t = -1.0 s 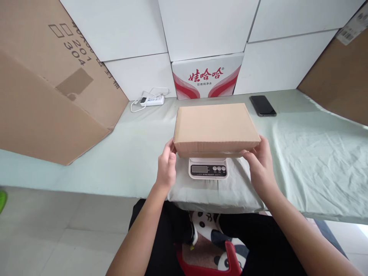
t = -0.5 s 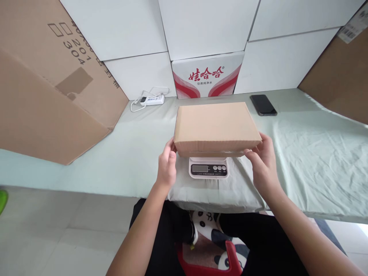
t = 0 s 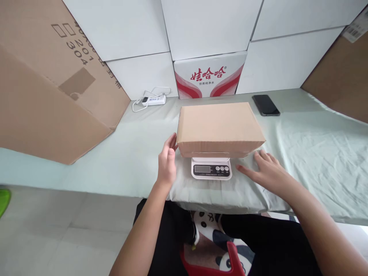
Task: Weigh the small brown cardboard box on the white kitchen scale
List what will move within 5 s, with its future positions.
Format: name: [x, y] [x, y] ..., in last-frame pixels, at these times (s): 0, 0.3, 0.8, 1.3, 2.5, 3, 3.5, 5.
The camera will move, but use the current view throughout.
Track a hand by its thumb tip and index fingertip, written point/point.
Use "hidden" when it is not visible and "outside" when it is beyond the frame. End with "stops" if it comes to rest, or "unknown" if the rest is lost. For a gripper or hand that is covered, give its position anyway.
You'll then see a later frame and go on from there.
left hand: [170, 147]/[176, 133] [170, 147]/[176, 133] [171, 147]/[178, 133] [172, 147]/[179, 133] [176, 148]/[183, 135] [175, 147]/[183, 135] [175, 147]/[183, 135] [177, 147]/[186, 137]
right hand: [234, 165]/[251, 153] [222, 166]/[241, 154] [219, 164]/[229, 149] unknown

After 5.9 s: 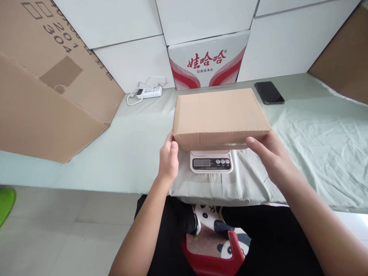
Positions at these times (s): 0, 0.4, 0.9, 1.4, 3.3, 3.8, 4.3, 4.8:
small brown cardboard box: [220, 119] [220, 119] [220, 119] [219, 118] [209, 99] [216, 86] [222, 119] [216, 121]
left hand: [172, 140]/[182, 129] [171, 139]/[179, 126] [172, 139]/[181, 128] [174, 139]/[184, 130] [173, 104]/[184, 105] [174, 104]/[188, 99] [170, 149]/[182, 133] [168, 146]/[179, 133]

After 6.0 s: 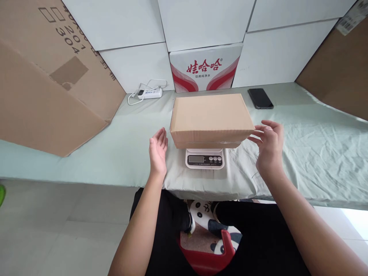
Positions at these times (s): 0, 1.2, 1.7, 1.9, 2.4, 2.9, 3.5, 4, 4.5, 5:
left hand: [148, 136]/[164, 127] [153, 137]/[167, 129] [154, 137]/[168, 128] [154, 137]/[169, 128] [155, 137]/[170, 128] [158, 137]/[171, 128] [159, 138]/[171, 129] stops
right hand: [263, 126]/[261, 123] [262, 125]/[256, 128] [262, 125]/[255, 128] [262, 125]/[254, 127] [261, 126]/[253, 129] [260, 127]/[252, 128] [257, 127]/[249, 129] stops

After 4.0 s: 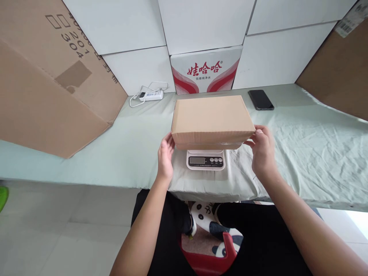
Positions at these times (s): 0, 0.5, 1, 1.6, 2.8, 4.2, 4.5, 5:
small brown cardboard box: [212, 123] [212, 123] [212, 123] [213, 123] [203, 101] [207, 98] [212, 108] [210, 121]
left hand: [161, 139]/[173, 130] [162, 140]/[173, 130] [163, 140]/[175, 131] [163, 140]/[175, 130] [171, 109]/[181, 110] [173, 109]/[182, 106] [176, 129]/[181, 118] [168, 144]/[176, 131]
right hand: [255, 129]/[247, 131] [255, 130]/[247, 131] [255, 129]/[247, 131] [255, 130]/[247, 131] [227, 108]/[230, 96] [231, 114]/[244, 91] [237, 126]/[248, 104] [237, 136]/[242, 123]

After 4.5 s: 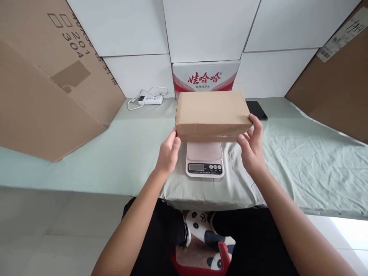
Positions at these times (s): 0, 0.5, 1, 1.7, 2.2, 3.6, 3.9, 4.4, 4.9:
small brown cardboard box: [213, 117] [210, 129] [211, 130] [211, 130] [211, 130] [211, 130] [211, 130] [211, 130] [212, 103]
left hand: [178, 136]/[182, 124] [169, 151]/[176, 137] [169, 152]/[177, 138] [167, 152]/[173, 136] [163, 150]/[170, 135] [167, 150]/[175, 136] [168, 150]/[176, 137] [169, 150]/[177, 137] [168, 122]/[180, 115]
right hand: [237, 135]/[246, 114] [237, 144]/[241, 132] [238, 145]/[242, 133] [246, 143]/[251, 124] [252, 141]/[258, 122] [247, 140]/[246, 126] [246, 140]/[245, 126] [244, 140]/[243, 125] [238, 124]/[243, 102]

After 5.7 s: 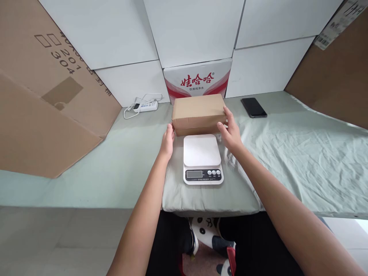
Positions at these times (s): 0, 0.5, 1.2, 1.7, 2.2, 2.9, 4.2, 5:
small brown cardboard box: [199, 114] [201, 114] [201, 112] [211, 130] [209, 134] stops
left hand: [168, 121]/[178, 119] [169, 122]/[181, 121] [166, 138]/[174, 132] [170, 146]/[180, 147] [167, 151]/[174, 152] [163, 149]/[171, 153] [160, 146]/[167, 151] [161, 147]/[168, 149]
right hand: [217, 123]/[221, 107] [221, 125]/[228, 107] [225, 139]/[239, 109] [238, 148]/[246, 130] [236, 152]/[244, 136] [234, 154]/[240, 138] [246, 147]/[254, 121] [244, 144]/[243, 125]

